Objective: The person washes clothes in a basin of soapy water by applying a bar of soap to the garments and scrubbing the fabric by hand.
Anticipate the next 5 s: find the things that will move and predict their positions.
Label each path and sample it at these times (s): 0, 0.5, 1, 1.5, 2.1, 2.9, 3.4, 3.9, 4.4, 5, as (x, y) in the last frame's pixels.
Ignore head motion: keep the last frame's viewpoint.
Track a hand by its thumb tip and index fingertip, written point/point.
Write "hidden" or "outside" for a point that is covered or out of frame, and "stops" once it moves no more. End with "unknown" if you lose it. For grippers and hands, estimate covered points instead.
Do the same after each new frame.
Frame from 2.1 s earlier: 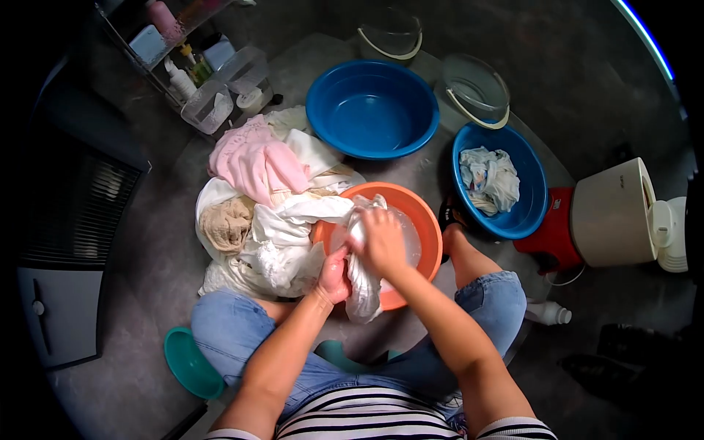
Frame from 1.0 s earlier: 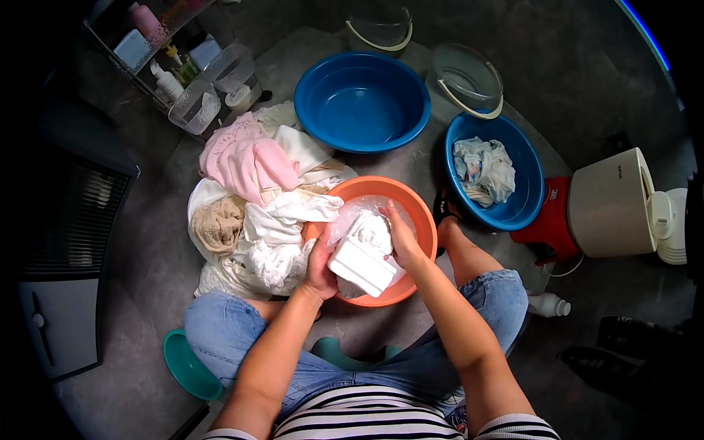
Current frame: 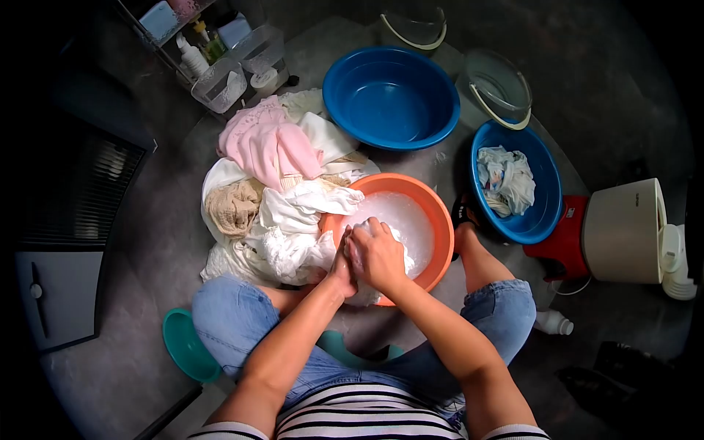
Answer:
white bar of soap: (366, 259) (360, 260) (382, 257) (372, 249) (358, 237) (371, 245) (386, 219) (387, 242) (413, 228) (401, 231)
wet white garment: (371, 264) (369, 241) (377, 270) (369, 250) (385, 218) (370, 269) (366, 239) (368, 246) stops
left hand: (345, 226)/(376, 232) (338, 219)/(377, 229) (365, 229)/(385, 233) (355, 224)/(373, 227) (358, 227)/(368, 217) (347, 222)/(372, 223) (344, 218)/(349, 205) (361, 227)/(370, 229) (351, 229)/(358, 211) (342, 231)/(366, 219)
right hand: (351, 246)/(357, 238) (365, 248)/(376, 238) (395, 206)/(404, 202) (367, 232)/(381, 226) (390, 214)/(398, 205) (368, 227)/(384, 209) (386, 223)/(385, 211) (397, 213)/(374, 221) (418, 211)/(401, 206) (390, 216)/(395, 207)

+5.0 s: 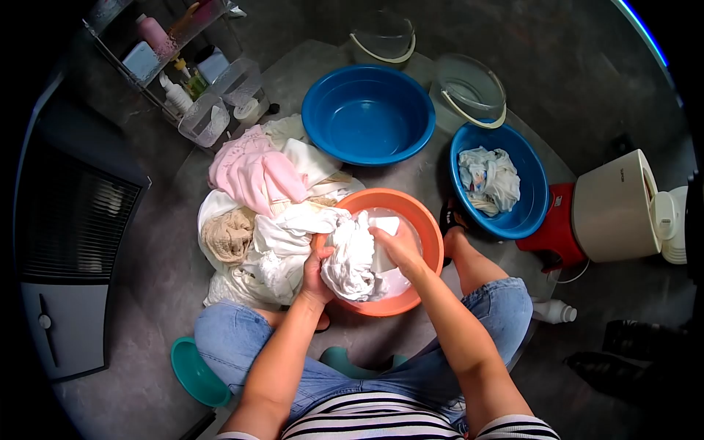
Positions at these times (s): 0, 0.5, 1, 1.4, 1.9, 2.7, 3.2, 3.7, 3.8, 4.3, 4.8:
white bar of soap: (385, 242) (348, 251) (391, 241) (370, 245) (338, 251) (340, 249) (342, 261) (364, 239) (373, 237) (400, 230) (273, 204)
wet white garment: (351, 258) (345, 273) (353, 245) (364, 246) (343, 280) (334, 267) (348, 285) (356, 276) (358, 273) (346, 272) (336, 263)
left hand: (327, 247)/(349, 234) (331, 244)/(351, 239) (353, 253)/(348, 236) (342, 240)/(354, 233) (327, 239)/(348, 231) (325, 243)/(344, 238) (342, 242)/(358, 238) (369, 267)/(363, 244) (363, 266)/(360, 242) (335, 253)/(344, 251) (313, 243)/(331, 235)
right hand: (372, 228)/(377, 220) (335, 253)/(351, 225) (388, 218)/(384, 225) (383, 231)/(371, 219) (327, 264)/(331, 224) (330, 273)/(331, 232) (323, 276)/(323, 235) (345, 248)/(355, 215) (351, 240)/(357, 220) (386, 229)/(382, 224) (360, 226)/(366, 222)

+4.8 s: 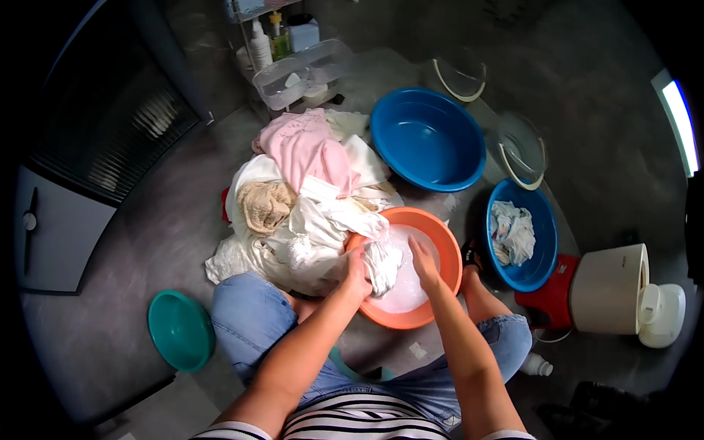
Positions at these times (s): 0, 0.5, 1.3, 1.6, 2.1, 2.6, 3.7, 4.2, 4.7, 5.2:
wet white garment: (381, 266) (399, 258) (416, 280) (401, 274) (407, 277) (406, 274) (454, 261) (458, 258) (477, 247) (439, 253)
left hand: (365, 241)/(383, 240) (380, 238)/(403, 233) (396, 260)/(408, 264) (394, 252)/(408, 257) (397, 257)/(410, 257) (399, 254)/(412, 256) (472, 225)/(465, 210) (455, 210)/(467, 223) (450, 235)/(450, 220) (442, 212)/(450, 215)
right hand: (408, 240)/(409, 238) (424, 257)/(412, 260) (398, 271)/(404, 274) (396, 280)/(403, 272) (405, 260)/(410, 252) (412, 269)/(416, 255) (462, 244)/(472, 241) (465, 232)/(465, 223) (523, 212)/(504, 206) (434, 259)/(445, 243)

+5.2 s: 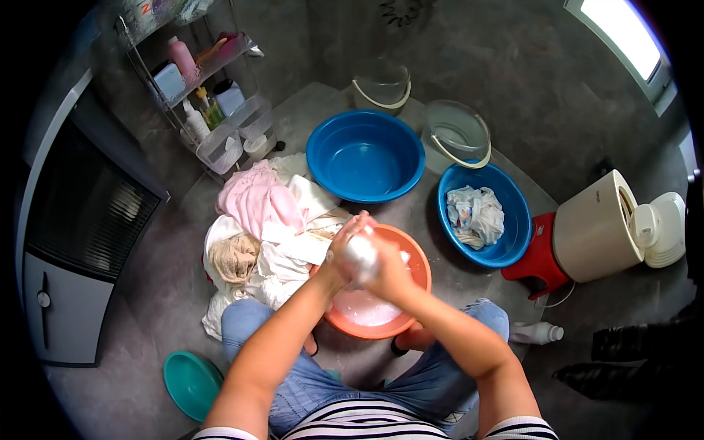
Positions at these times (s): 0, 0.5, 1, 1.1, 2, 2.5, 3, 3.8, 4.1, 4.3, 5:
wet white garment: (360, 256) (373, 255) (362, 266) (370, 258) (367, 262) (356, 264) (370, 257) (375, 260) (359, 253) (362, 251) (374, 257)
left hand: (356, 219)/(368, 220) (371, 232)/(379, 237) (353, 219)/(364, 235) (353, 217)/(369, 229) (357, 225)/(371, 226) (347, 219)/(355, 232) (371, 252)/(367, 240) (386, 264)/(376, 236) (339, 229)/(351, 224) (345, 228)/(351, 224) (371, 254)/(369, 245)
right hand: (347, 262)/(353, 246) (377, 225)/(380, 218) (352, 259)/(358, 244) (361, 245)/(367, 234) (362, 234)/(366, 230) (346, 273)/(343, 256) (374, 237)/(375, 231) (372, 211)/(376, 227) (385, 233)/(377, 245) (386, 224)/(378, 225) (376, 214)/(377, 226)

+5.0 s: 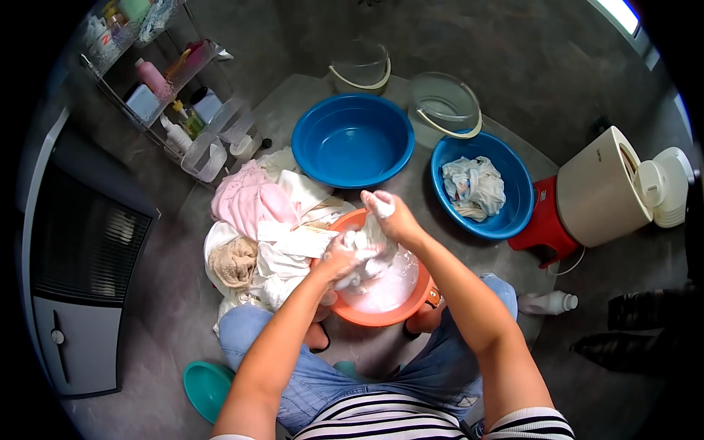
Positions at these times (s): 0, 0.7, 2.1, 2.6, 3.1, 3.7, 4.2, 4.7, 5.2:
wet white garment: (366, 244) (341, 253) (343, 260) (364, 256) (355, 251) (366, 258) (357, 243) (360, 254) (343, 242)
left hand: (363, 241)/(360, 232) (337, 231)/(357, 228) (345, 235)/(355, 233) (370, 252)/(354, 226) (336, 228)/(345, 220) (370, 241)/(363, 230) (341, 230)/(349, 227) (350, 222)/(366, 221) (326, 230)/(338, 223)
right hand: (361, 199)/(365, 211) (324, 270)/(331, 260) (328, 271)/(335, 257) (359, 230)/(362, 230) (365, 223)/(365, 218) (363, 205)/(365, 217) (371, 223)/(373, 205) (359, 218)/(367, 221) (365, 239)/(355, 232)

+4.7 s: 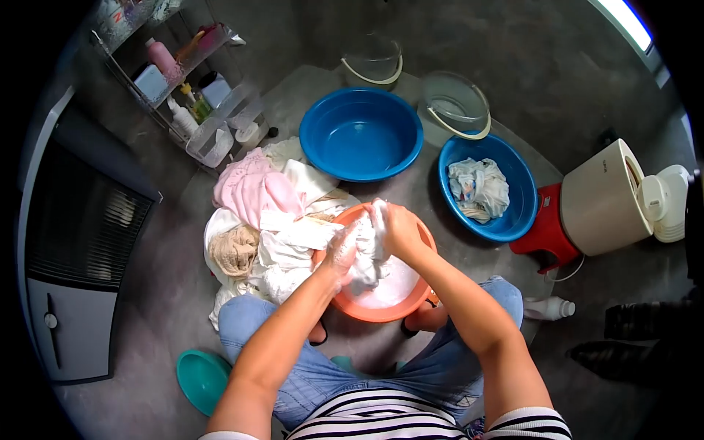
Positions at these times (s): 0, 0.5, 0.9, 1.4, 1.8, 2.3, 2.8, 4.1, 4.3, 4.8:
wet white garment: (367, 247) (352, 234) (354, 247) (348, 242) (363, 239) (352, 232) (371, 244) (379, 250) (361, 240) (349, 251)
left hand: (359, 215)/(375, 215) (336, 221)/(348, 214) (342, 210)/(354, 225) (342, 211)/(361, 214) (359, 221)/(375, 224) (349, 216)/(364, 215) (366, 240)/(343, 206) (380, 243)/(371, 232) (351, 217)/(358, 216) (344, 210)/(355, 222)
right hand: (369, 211)/(376, 215) (374, 232)/(364, 226) (335, 273)/(340, 260) (338, 249)/(350, 240) (382, 198)/(364, 205) (327, 269)/(339, 260) (368, 216)/(375, 219) (372, 204)/(372, 210) (373, 254)/(365, 237) (339, 259)/(351, 249)

